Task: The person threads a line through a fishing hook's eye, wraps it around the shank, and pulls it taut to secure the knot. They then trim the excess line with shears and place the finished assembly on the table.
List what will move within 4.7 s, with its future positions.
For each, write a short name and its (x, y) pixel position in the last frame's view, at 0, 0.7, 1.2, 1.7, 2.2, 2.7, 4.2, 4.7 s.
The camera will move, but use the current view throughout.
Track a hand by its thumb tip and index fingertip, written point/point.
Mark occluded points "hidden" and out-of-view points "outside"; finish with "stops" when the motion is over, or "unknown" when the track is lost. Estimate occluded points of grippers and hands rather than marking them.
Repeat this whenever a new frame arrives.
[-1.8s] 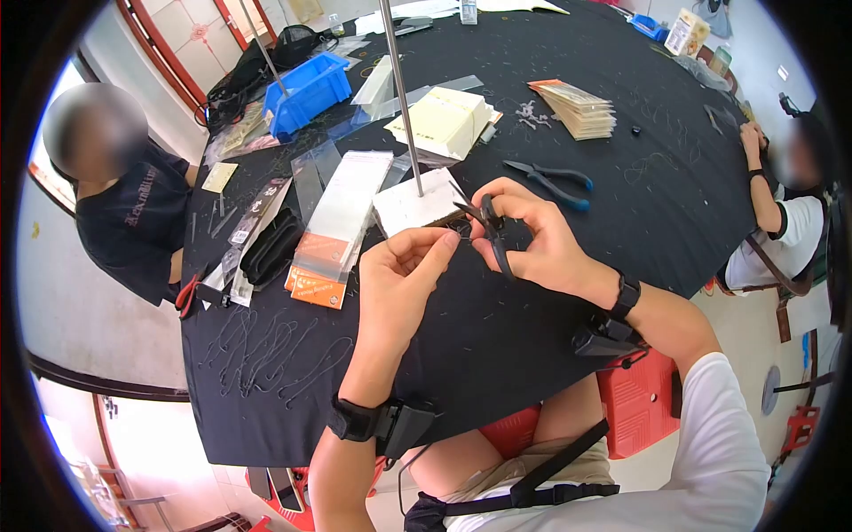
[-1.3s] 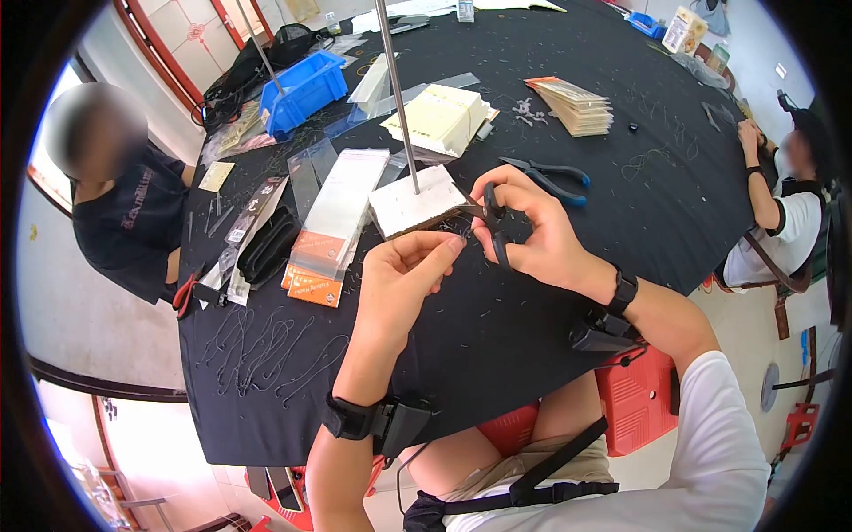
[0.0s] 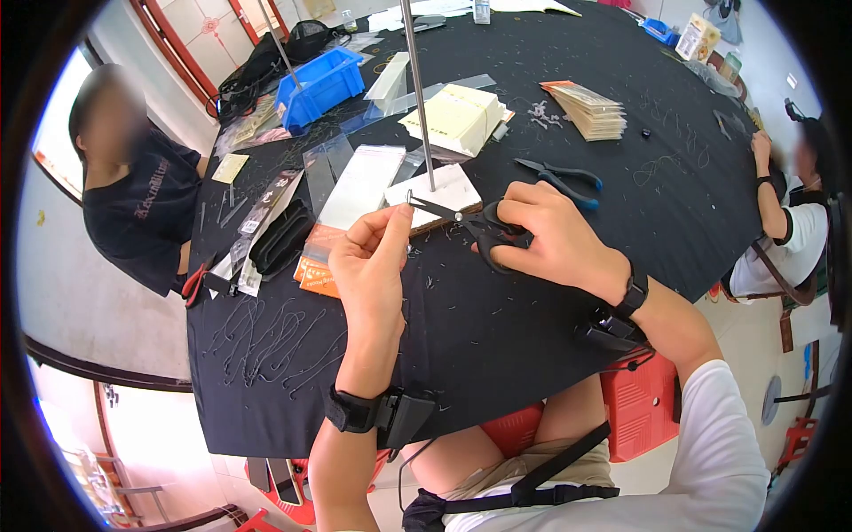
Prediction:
right hand: (495, 250)/(510, 230) (499, 248)/(509, 228) (498, 248)/(509, 232) (497, 253)/(510, 234) (499, 253)/(514, 238) (496, 254)/(513, 241) (495, 256)/(507, 244) (492, 262)/(514, 250)

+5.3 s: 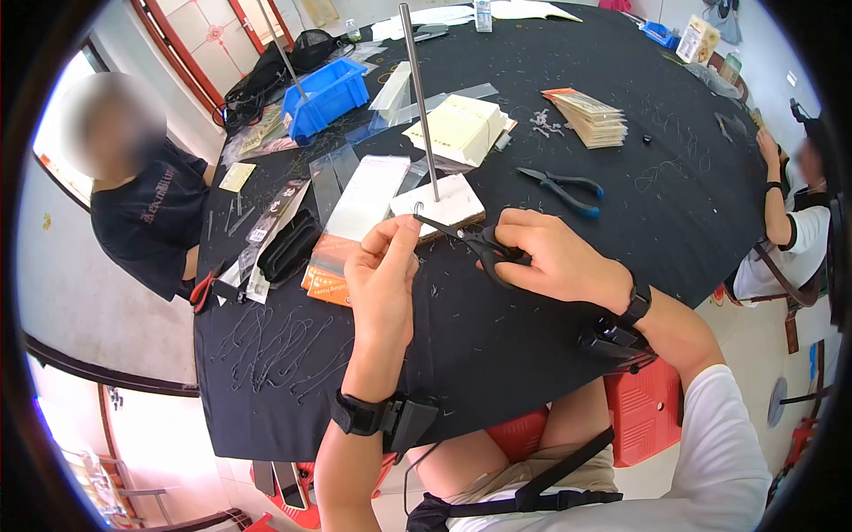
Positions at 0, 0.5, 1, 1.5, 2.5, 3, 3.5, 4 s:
black scissors: (477, 241) (500, 225) (481, 229) stops
right hand: (498, 268)/(514, 257) (496, 246)/(511, 238) (502, 259)/(520, 233) (502, 256)/(516, 236) (502, 257)/(514, 237) (502, 260)/(512, 239) (503, 258)/(514, 241) (501, 263)/(514, 247)

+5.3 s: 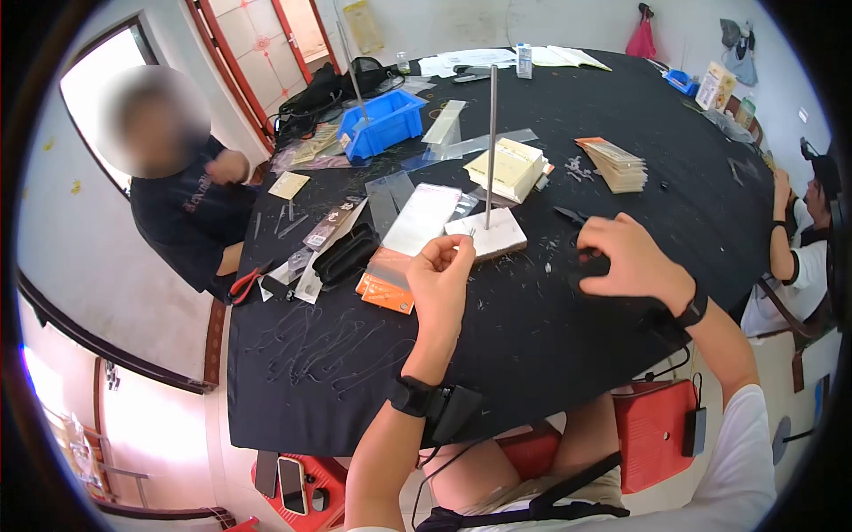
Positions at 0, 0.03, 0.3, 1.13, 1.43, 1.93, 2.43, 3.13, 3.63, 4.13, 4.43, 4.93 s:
black scissors: (580, 259) (576, 262) (558, 267) (548, 295) stops
fishing hook with black line: (471, 234) (473, 234) (482, 226) (504, 239) (511, 238) (510, 255) (451, 326) (455, 335) (467, 338) stops
left hand: (467, 239)/(467, 239) (467, 239)/(468, 239) (476, 237)/(475, 234) (496, 254)/(493, 253) (495, 250)/(500, 244) (464, 261)/(473, 262) (409, 362)/(404, 370) (408, 359)/(401, 382) (483, 326)/(470, 331) (445, 369)/(441, 364) (431, 335)/(427, 343) (338, 272)/(337, 278)
right hand: (586, 279)/(591, 255) (588, 280)/(593, 258) (579, 293)/(585, 271) (513, 255)/(507, 249) (526, 257)/(528, 248) (581, 273)/(584, 266) (506, 329)/(513, 326) (518, 322)/(518, 323) (598, 290)/(595, 293) (711, 208)/(709, 211) (671, 210)/(668, 213) (429, 339)/(423, 329)

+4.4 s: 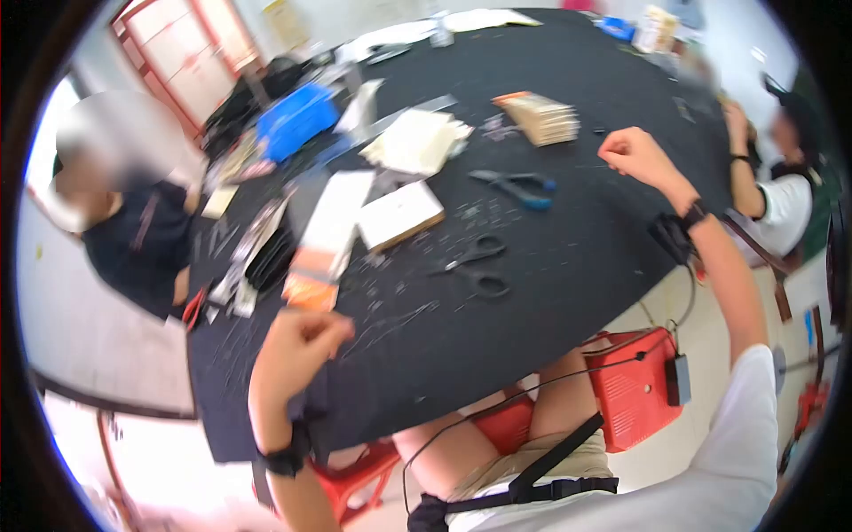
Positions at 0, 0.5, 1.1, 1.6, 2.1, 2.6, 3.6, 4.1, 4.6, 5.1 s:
fishing hook with black line: (321, 366) (321, 366) (326, 361) (301, 317) (380, 234) (386, 263) (398, 275) (400, 265) (397, 258) (398, 251)
left hand: (344, 331)/(344, 340) (245, 286)/(247, 291) (252, 282)/(268, 306) (258, 286)/(291, 290) (368, 268)/(398, 277) (343, 231)/(372, 223) (345, 233)/(378, 224) (385, 254)/(389, 241) (378, 250)/(384, 244) (379, 250)/(388, 251)
right hand: (606, 155)/(604, 159) (347, 334)/(342, 325) (339, 345)/(336, 339) (281, 334)/(280, 321) (385, 223)/(391, 206) (407, 220)/(408, 221) (396, 265)/(393, 268) (400, 262)/(397, 268) (399, 259)/(398, 261) (400, 252)/(398, 256)

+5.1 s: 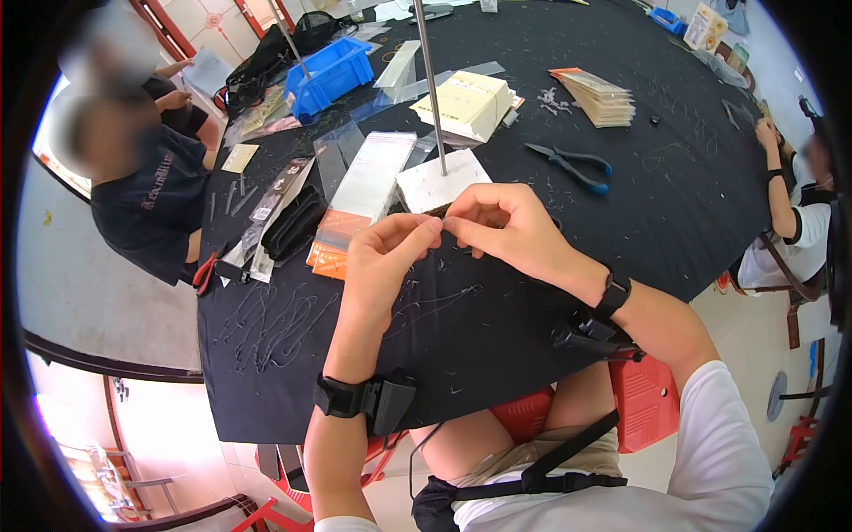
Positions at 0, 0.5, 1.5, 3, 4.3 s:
left hand: (428, 222)/(436, 223) (436, 233)/(440, 232) (442, 230)/(440, 219) (447, 233)/(441, 221) (435, 226)/(438, 213)

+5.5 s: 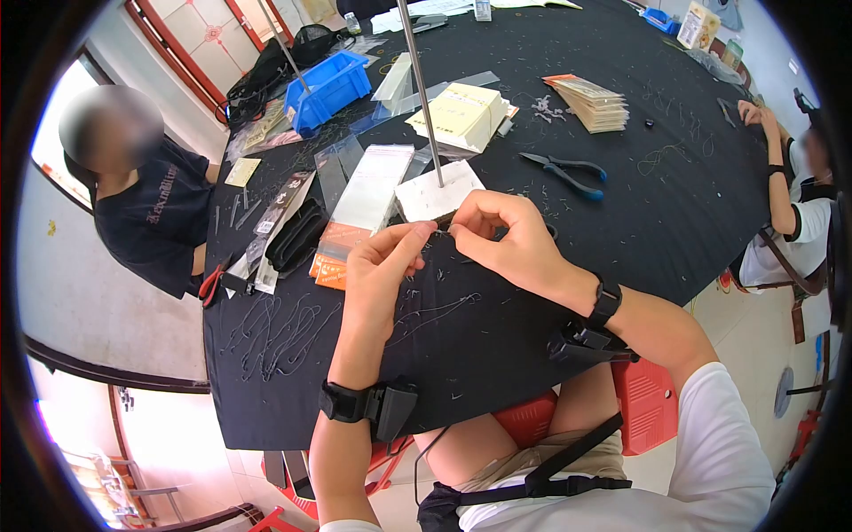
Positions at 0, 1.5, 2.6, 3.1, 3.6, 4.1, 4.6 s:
fishing hook with black line: (442, 231) (428, 258) (415, 260) (448, 252) (455, 258) (455, 257) (432, 232)
left hand: (419, 229)/(429, 232) (359, 221)/(373, 182) (302, 220)/(319, 170) (426, 255)/(430, 240) (442, 265)/(439, 258) (442, 262)/(442, 260) (421, 237)/(421, 235)
right hand: (457, 235)/(462, 238) (451, 264)/(462, 262) (451, 269)/(462, 267) (457, 255)/(470, 254) (458, 249)/(471, 257) (457, 246)/(468, 255) (449, 228)/(448, 233)

